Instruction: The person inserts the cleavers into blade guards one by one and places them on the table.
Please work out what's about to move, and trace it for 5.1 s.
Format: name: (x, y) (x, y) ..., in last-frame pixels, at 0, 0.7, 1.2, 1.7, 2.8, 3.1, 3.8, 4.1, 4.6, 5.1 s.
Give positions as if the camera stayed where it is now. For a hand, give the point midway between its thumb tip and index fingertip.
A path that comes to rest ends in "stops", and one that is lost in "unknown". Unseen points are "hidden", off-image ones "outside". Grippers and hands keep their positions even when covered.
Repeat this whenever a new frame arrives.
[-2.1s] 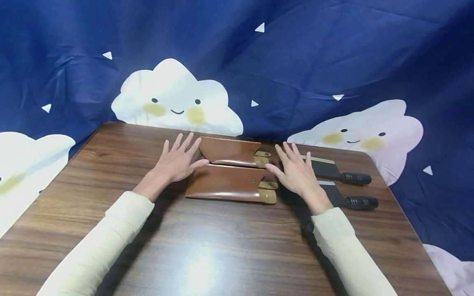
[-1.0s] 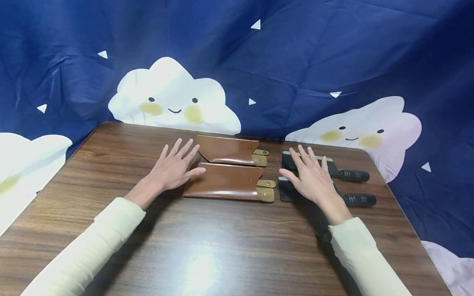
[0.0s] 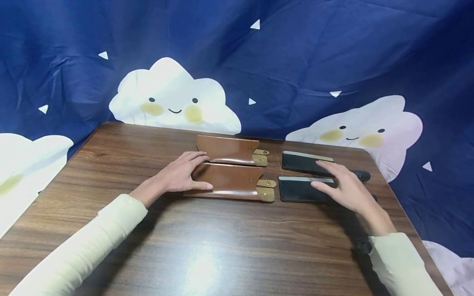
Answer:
brown leather blade guard: (229, 182) (229, 182) (229, 182) (229, 182) (228, 179) (228, 175) (225, 169) stops
black cleaver: (320, 194) (320, 194) (320, 194) (322, 191) (322, 182) (321, 180) (316, 177) (311, 175) (306, 175) (307, 176)
left hand: (216, 171) (220, 176) (221, 180) (220, 182) (220, 177) (219, 175) (217, 169) unknown
right hand: (320, 172) (339, 183) (346, 192) (350, 197) (351, 191) (350, 189) (343, 186) (339, 184) (334, 183) (330, 184)

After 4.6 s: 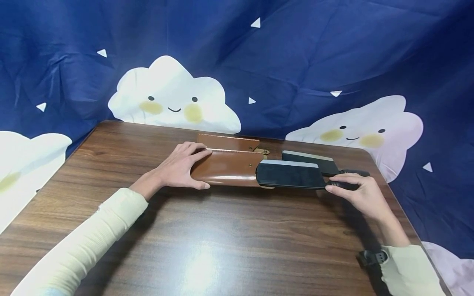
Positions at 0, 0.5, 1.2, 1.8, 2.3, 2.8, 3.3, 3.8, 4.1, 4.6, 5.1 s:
brown leather blade guard: (224, 168) (224, 169) (223, 168) (226, 169) (227, 169) (229, 168) (231, 168) (234, 168) stops
black cleaver: (306, 177) (303, 177) (296, 177) (292, 177) (289, 177) (286, 176) (282, 176) (280, 176) (277, 176) stops
left hand: (217, 168) (216, 169) (215, 168) (217, 169) (219, 169) (221, 168) (222, 168) (225, 167) (227, 167) stops
right hand: (333, 183) (330, 184) (323, 184) (318, 184) (314, 182) (310, 181) (305, 181) (299, 179) (295, 179) (291, 178) (286, 177)

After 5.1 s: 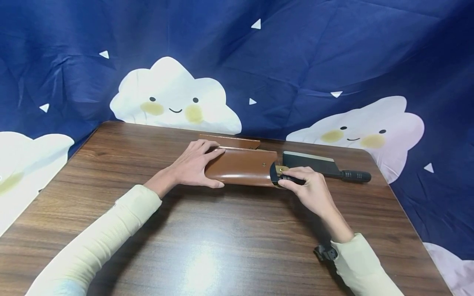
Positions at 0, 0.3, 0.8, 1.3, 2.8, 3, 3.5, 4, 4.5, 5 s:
brown leather blade guard: (238, 167) (238, 167) (238, 167) (239, 167) (237, 183) stops
black cleaver: (276, 176) (275, 176) (275, 175) (275, 175) (272, 192) (272, 192) (272, 193) (272, 192) (275, 197) (275, 197)
left hand: (230, 167) (230, 167) (231, 166) (231, 166) (231, 181) (231, 182) (231, 184) (231, 184) (231, 175) (233, 160)
right hand: (287, 177) (285, 177) (281, 176) (279, 175) (273, 191) (273, 193) (273, 193) (273, 194) (279, 189) (307, 171)

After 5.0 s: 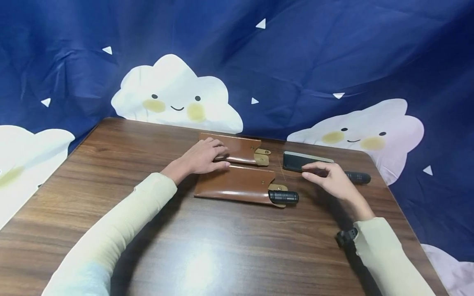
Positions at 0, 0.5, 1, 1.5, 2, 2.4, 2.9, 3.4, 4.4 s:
black cleaver: (311, 164) (311, 164) (311, 164) (311, 164) (328, 162) (327, 160) (328, 157) (331, 156) (324, 151)
left hand: (234, 159) (232, 150) (232, 148) (236, 150) (239, 151) (240, 151) (241, 149) (241, 147) (238, 151)
right hand: (308, 171) (325, 168) (339, 165) (350, 168) (349, 173) (349, 175) (350, 175) (352, 173) (342, 170)

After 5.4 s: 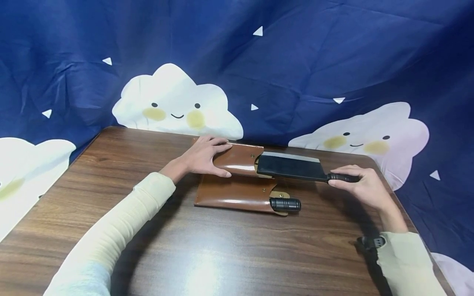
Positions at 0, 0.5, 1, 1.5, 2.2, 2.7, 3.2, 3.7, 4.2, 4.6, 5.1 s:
brown leather blade guard: (233, 160) (233, 160) (235, 161) (236, 161) (238, 161) (241, 162) (245, 161) (246, 162) (247, 159) stops
black cleaver: (307, 169) (301, 169) (294, 169) (288, 168) (283, 168) (281, 168) (279, 168) (277, 168) (276, 165) (274, 164) (273, 161)
left hand: (236, 160) (237, 160) (238, 161) (240, 161) (242, 161) (244, 162) (248, 161) (250, 163) (251, 161) (250, 160) (249, 156)
right hand: (335, 177) (327, 177) (321, 176) (314, 174) (306, 173) (302, 174) (297, 173) (294, 172) (291, 166) (289, 167) (287, 164)

